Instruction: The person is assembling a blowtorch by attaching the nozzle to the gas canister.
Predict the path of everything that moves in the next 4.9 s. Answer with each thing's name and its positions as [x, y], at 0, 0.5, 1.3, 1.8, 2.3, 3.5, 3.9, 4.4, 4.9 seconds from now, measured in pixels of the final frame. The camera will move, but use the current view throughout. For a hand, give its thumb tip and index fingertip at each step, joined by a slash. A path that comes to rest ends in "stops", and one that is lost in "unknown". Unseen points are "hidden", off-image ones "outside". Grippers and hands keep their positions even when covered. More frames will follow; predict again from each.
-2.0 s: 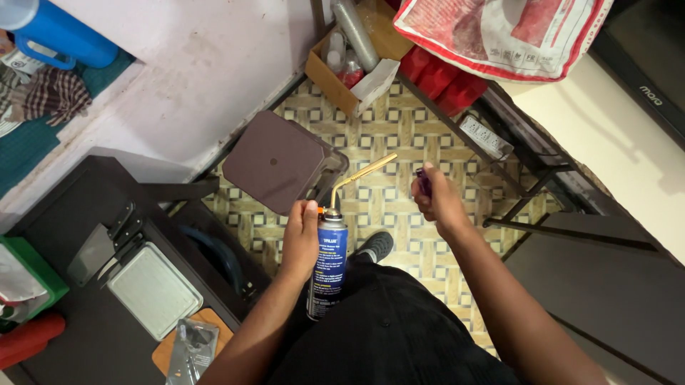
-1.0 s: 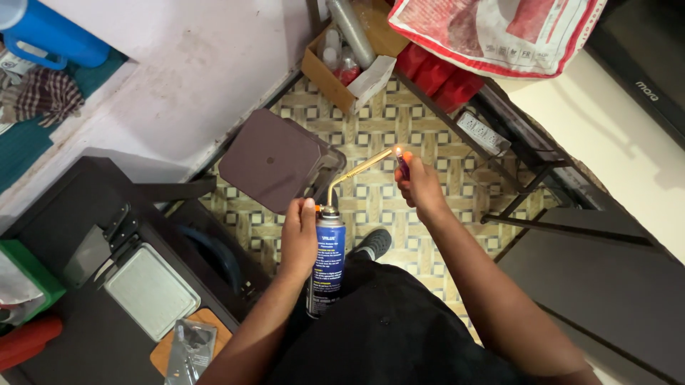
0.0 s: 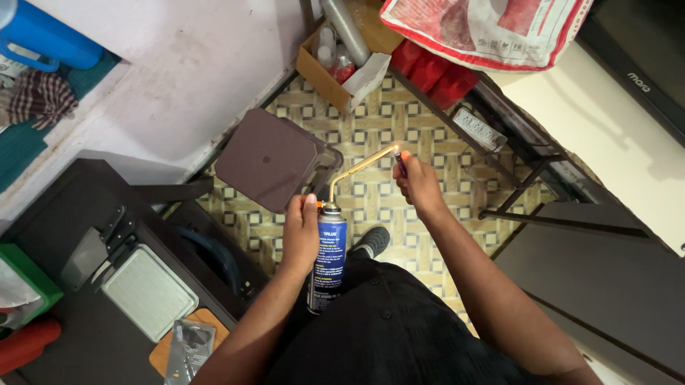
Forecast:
purple lighter: [400, 165] [401, 163] [404, 163] [410, 162] [414, 164] [594, 105] [561, 102] [417, 165] [409, 150]
left hand: [311, 197]/[318, 205] [312, 196]/[320, 205] [313, 194]/[322, 203] stops
right hand: [408, 153]/[398, 177] [409, 153]/[399, 175] [411, 151]/[399, 174] [417, 146]/[403, 173] [422, 149]/[408, 174] [584, 103]/[590, 114] [565, 94]/[540, 115] [425, 151]/[422, 178] [417, 143]/[413, 169]

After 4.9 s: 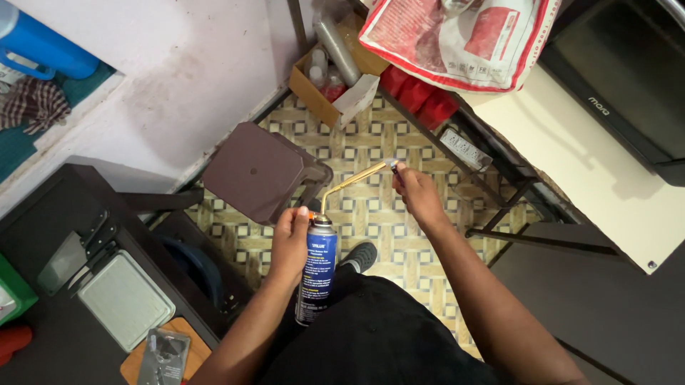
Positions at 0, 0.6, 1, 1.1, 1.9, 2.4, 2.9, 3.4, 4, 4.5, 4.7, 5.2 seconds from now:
purple lighter: [396, 172] [554, 150] [447, 174] [433, 180] [400, 181] [401, 184] [555, 154] [562, 136] [491, 155] [404, 187] [395, 184] [393, 183]
right hand: [404, 166]/[400, 190] [559, 147]/[547, 155] [457, 170]/[443, 181] [443, 174]/[431, 187] [404, 169]/[399, 190] [407, 173]/[395, 194] [552, 155]/[557, 157] [562, 146]/[569, 134] [502, 148]/[485, 167] [408, 174]/[406, 200] [399, 171]/[396, 197] [397, 172]/[397, 197]

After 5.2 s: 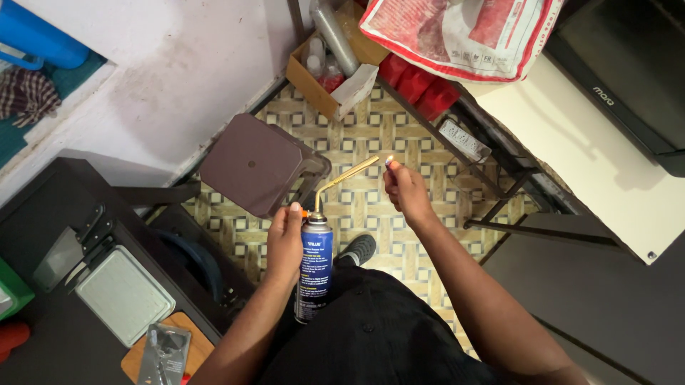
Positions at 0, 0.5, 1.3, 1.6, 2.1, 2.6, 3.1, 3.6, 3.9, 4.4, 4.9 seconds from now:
blue gas canister with brass torch nozzle: [316, 263] [318, 262] [320, 261] [320, 260] [320, 261] [319, 261] [323, 252] [318, 239] [299, 256] [222, 266] [204, 239]
purple lighter: [391, 174] [397, 183] [575, 115] [573, 110] [573, 108] [584, 124] [584, 124] [584, 124] [584, 124] hidden hidden
clear plastic torch package with orange edge: [165, 355] [165, 355] [165, 355] [165, 355] [165, 355] [165, 355] [165, 355] [165, 355] [165, 355] [165, 355] [143, 335]
left hand: [293, 205]/[306, 215] [296, 202]/[309, 213] [295, 204]/[309, 212] [298, 204]/[311, 214] [296, 203]/[311, 215] [294, 203]/[308, 214] [287, 210]/[299, 215] [310, 241]/[298, 244] [245, 261]/[257, 257] [188, 303]/[195, 304] [173, 309]/[161, 308]
right hand: [395, 162]/[395, 188] [412, 170]/[390, 186] [580, 127]/[582, 109] [580, 124]/[581, 108] [581, 122]/[584, 104] [595, 110]/[604, 110] [331, 250]/[337, 214] [313, 258]/[313, 215] [285, 263]/[283, 232] [200, 278]/[199, 244] [182, 253]/[183, 225]

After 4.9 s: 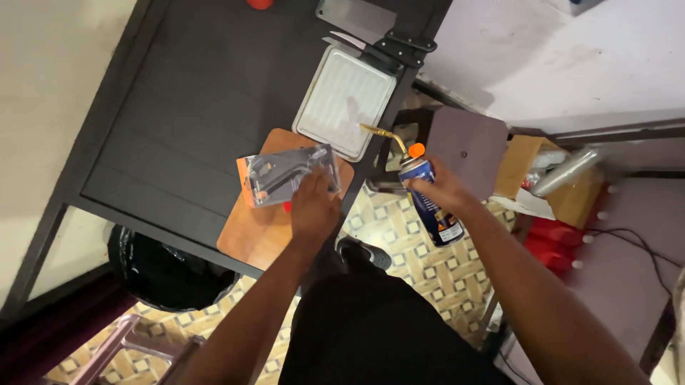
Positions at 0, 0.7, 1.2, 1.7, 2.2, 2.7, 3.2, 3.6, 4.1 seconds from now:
blue gas canister with brass torch nozzle: [427, 195] [434, 186] [418, 211] [423, 214] [422, 211] stops
left hand: [338, 196]/[331, 183] [335, 202]/[326, 177] [394, 195]/[384, 179] [422, 190]/[418, 175] [422, 185]/[420, 171] [421, 184]/[421, 168] [420, 183]/[420, 169] [421, 185]/[422, 167] [424, 187]/[425, 166]
right hand: [408, 183]/[419, 163] [413, 175]/[426, 154] [399, 209]/[415, 179] [401, 213]/[415, 183] [401, 209]/[414, 178] [399, 207]/[415, 177] [398, 207]/[415, 177] [400, 205]/[417, 174] [406, 206]/[420, 174]

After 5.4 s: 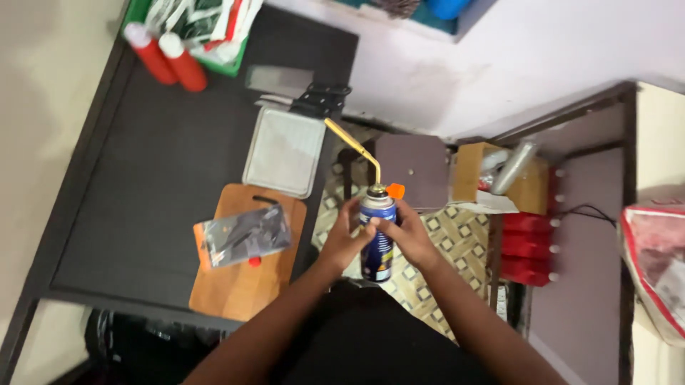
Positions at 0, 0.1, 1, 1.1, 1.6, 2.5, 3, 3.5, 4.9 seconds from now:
blue gas canister with brass torch nozzle: [377, 231] [373, 235] [407, 241] [409, 247] [443, 288] outside outside outside hidden
left hand: [371, 221]/[358, 200] [388, 240]/[378, 208] [418, 273]/[405, 217] [418, 278]/[407, 222] [442, 319]/[450, 264] outside outside outside outside
right hand: [375, 222]/[376, 202] [381, 225]/[382, 204] [442, 238]/[440, 248] [446, 247]/[441, 259] [478, 303]/[463, 314] outside outside outside unknown

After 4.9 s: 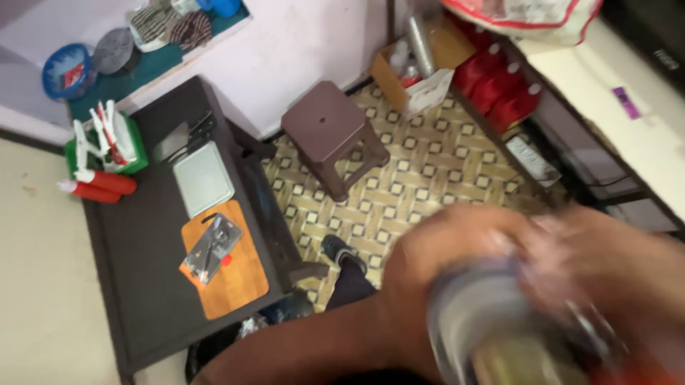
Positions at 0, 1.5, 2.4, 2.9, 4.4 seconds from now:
blue gas canister with brass torch nozzle: [492, 326] [418, 137] [412, 137] stops
left hand: [538, 350]/[495, 249] [409, 90]/[440, 100] [406, 90]/[431, 111] stops
right hand: [503, 354]/[563, 146] [410, 162]/[435, 129] [396, 155]/[428, 132] stops

